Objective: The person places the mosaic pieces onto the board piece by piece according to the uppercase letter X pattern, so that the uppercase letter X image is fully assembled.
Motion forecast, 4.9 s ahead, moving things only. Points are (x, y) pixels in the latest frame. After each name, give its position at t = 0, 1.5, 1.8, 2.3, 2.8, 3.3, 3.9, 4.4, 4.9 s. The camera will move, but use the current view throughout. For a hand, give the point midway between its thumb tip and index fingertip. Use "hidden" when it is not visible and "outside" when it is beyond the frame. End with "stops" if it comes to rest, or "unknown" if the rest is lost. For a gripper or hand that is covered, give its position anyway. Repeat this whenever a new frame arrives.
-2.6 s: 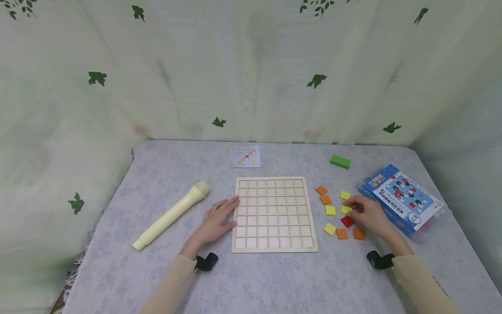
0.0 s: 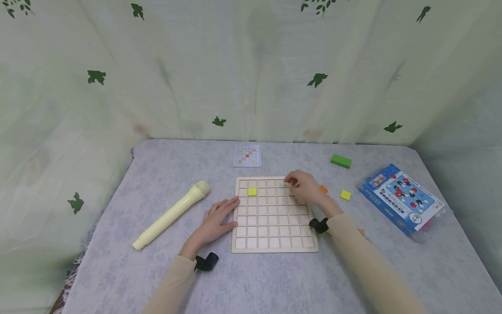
orange square tile: (324, 188) (291, 190) stops
yellow square tile: (346, 194) (346, 194) (346, 194) (345, 195) (345, 196) (341, 196) (276, 199) (262, 201) (262, 201)
right hand: (280, 185) (282, 189) (282, 189) (317, 188) (332, 197) (330, 197) (270, 200) (255, 200) (288, 196)

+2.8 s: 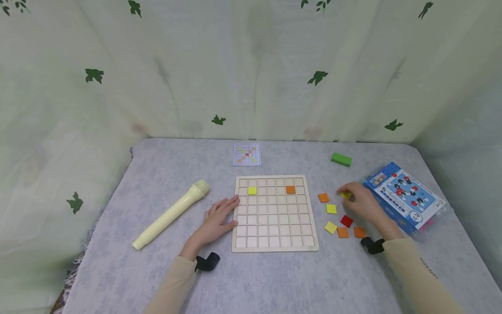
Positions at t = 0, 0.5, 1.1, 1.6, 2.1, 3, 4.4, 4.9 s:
yellow square tile: (345, 194) (341, 195) (277, 198) (262, 200) stops
orange square tile: (323, 197) (323, 197) (323, 197) (323, 197) (316, 197) (302, 198) (282, 199) (282, 199)
right hand: (332, 196) (331, 196) (270, 199) (255, 199) (288, 195) (296, 197) (336, 217) (330, 215)

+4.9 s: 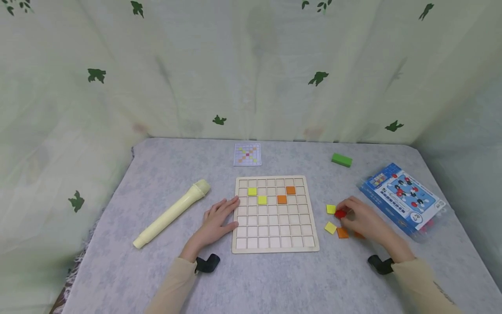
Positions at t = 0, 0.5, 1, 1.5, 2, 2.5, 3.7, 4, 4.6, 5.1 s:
red square tile: (340, 214) (286, 208) (272, 209) stops
orange square tile: (358, 235) (358, 235) (358, 235) (359, 233) (359, 231) (305, 217) (263, 220) stops
yellow square tile: (331, 228) (331, 228) (331, 228) (331, 228) (331, 228) (331, 228) (331, 228) (330, 227) (290, 218) (284, 219)
right hand: (330, 216) (279, 209) (266, 210) (319, 213) (346, 231) (294, 219) (312, 222) (321, 229) (284, 220) (282, 218)

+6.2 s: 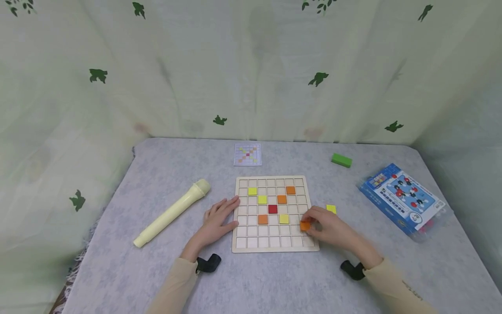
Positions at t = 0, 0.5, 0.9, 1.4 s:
orange square tile: (305, 226) (254, 231) stops
right hand: (296, 228) (247, 232) (252, 226) (319, 211)

